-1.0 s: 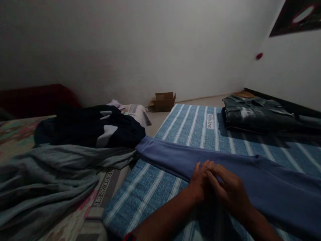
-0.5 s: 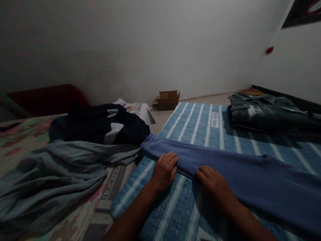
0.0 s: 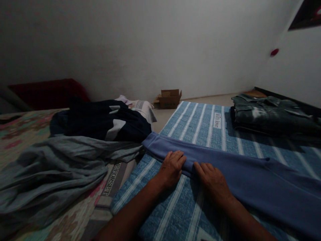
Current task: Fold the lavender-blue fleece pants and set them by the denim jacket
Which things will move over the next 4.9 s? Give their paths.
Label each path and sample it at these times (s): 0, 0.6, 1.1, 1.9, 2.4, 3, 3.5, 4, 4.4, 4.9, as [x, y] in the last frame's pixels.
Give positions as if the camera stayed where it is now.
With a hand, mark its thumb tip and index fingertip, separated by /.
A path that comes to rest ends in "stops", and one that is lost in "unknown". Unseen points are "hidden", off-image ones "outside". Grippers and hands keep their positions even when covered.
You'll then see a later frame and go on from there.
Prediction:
left hand: [179, 170]/[187, 160] [183, 162]/[185, 161] [181, 162]/[184, 163] [184, 160]/[182, 162] [181, 161]/[182, 163] [171, 167]/[182, 158] [180, 160]/[179, 152] [184, 157]/[181, 144] [202, 160]/[200, 148] [205, 166]/[202, 151]
right hand: [202, 173]/[194, 165] [202, 167]/[200, 168] [199, 173]/[198, 176] [197, 168]/[195, 170] [197, 167]/[195, 169] [200, 176]/[193, 165] [191, 182]/[189, 165] [189, 182]/[189, 163] [213, 172]/[214, 156] [215, 178]/[217, 161]

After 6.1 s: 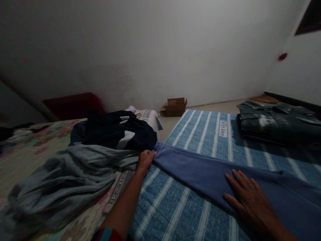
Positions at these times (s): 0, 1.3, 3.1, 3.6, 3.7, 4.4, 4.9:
left hand: [156, 152]/[154, 154] [155, 151]/[154, 151] [156, 148]/[155, 148] [156, 148]/[154, 150] [156, 148]/[152, 148] [157, 148]/[153, 149] [157, 148]/[156, 147]
right hand: [226, 194]/[226, 176] [228, 195]/[227, 178] [225, 191]/[225, 175] [224, 190]/[225, 174] [224, 190]/[225, 174] [223, 188]/[224, 171] [223, 187]/[224, 171]

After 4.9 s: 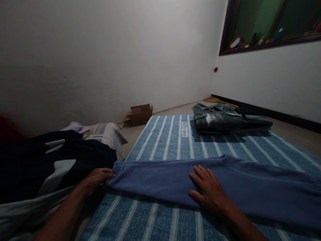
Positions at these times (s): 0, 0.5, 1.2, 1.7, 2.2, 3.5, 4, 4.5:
left hand: [116, 174]/[115, 173] [114, 172]/[109, 174] [116, 175]/[115, 173] [119, 172]/[114, 176] [120, 172]/[113, 177] [126, 164]/[123, 169] [128, 167]/[123, 168] [124, 168]/[123, 167]

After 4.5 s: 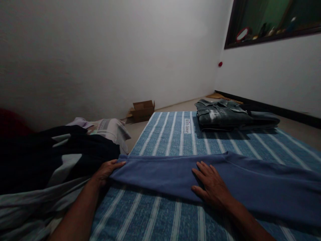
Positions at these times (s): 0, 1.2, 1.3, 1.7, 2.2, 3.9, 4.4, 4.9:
lavender-blue fleece pants: [224, 175] [224, 176] [224, 176] [223, 176] [223, 176] hidden [220, 180] [226, 183]
right hand: [192, 188]/[192, 170] [193, 187]/[192, 170] [193, 187]/[192, 170] [193, 187]/[192, 169] [192, 187]/[191, 170] [165, 191]/[168, 171] [163, 188]/[168, 168] [164, 187]/[168, 170]

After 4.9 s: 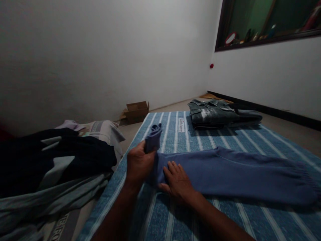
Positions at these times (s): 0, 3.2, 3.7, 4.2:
lavender-blue fleece pants: [215, 173] [216, 173] [219, 174] [229, 171]
right hand: [160, 183]/[163, 167] [140, 155]/[140, 153] [155, 152]/[155, 149] [188, 157]/[186, 152]

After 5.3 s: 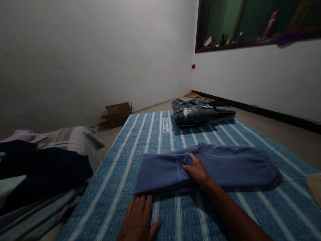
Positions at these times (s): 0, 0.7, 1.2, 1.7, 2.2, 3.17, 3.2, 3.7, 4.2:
left hand: [154, 221]/[152, 199] [180, 167]/[182, 157] [187, 171]/[184, 159] [191, 174]/[184, 159] [190, 174]/[185, 159] [183, 186]/[179, 169] [181, 185]/[177, 169] [156, 186]/[151, 171] [153, 176]/[148, 178]
right hand: [183, 166]/[181, 157] [186, 164]/[189, 151] [192, 164]/[193, 153] [194, 164]/[195, 153] [194, 164]/[194, 155] [183, 174]/[181, 163] [182, 175]/[181, 163] [179, 180]/[181, 164] [175, 191]/[181, 166]

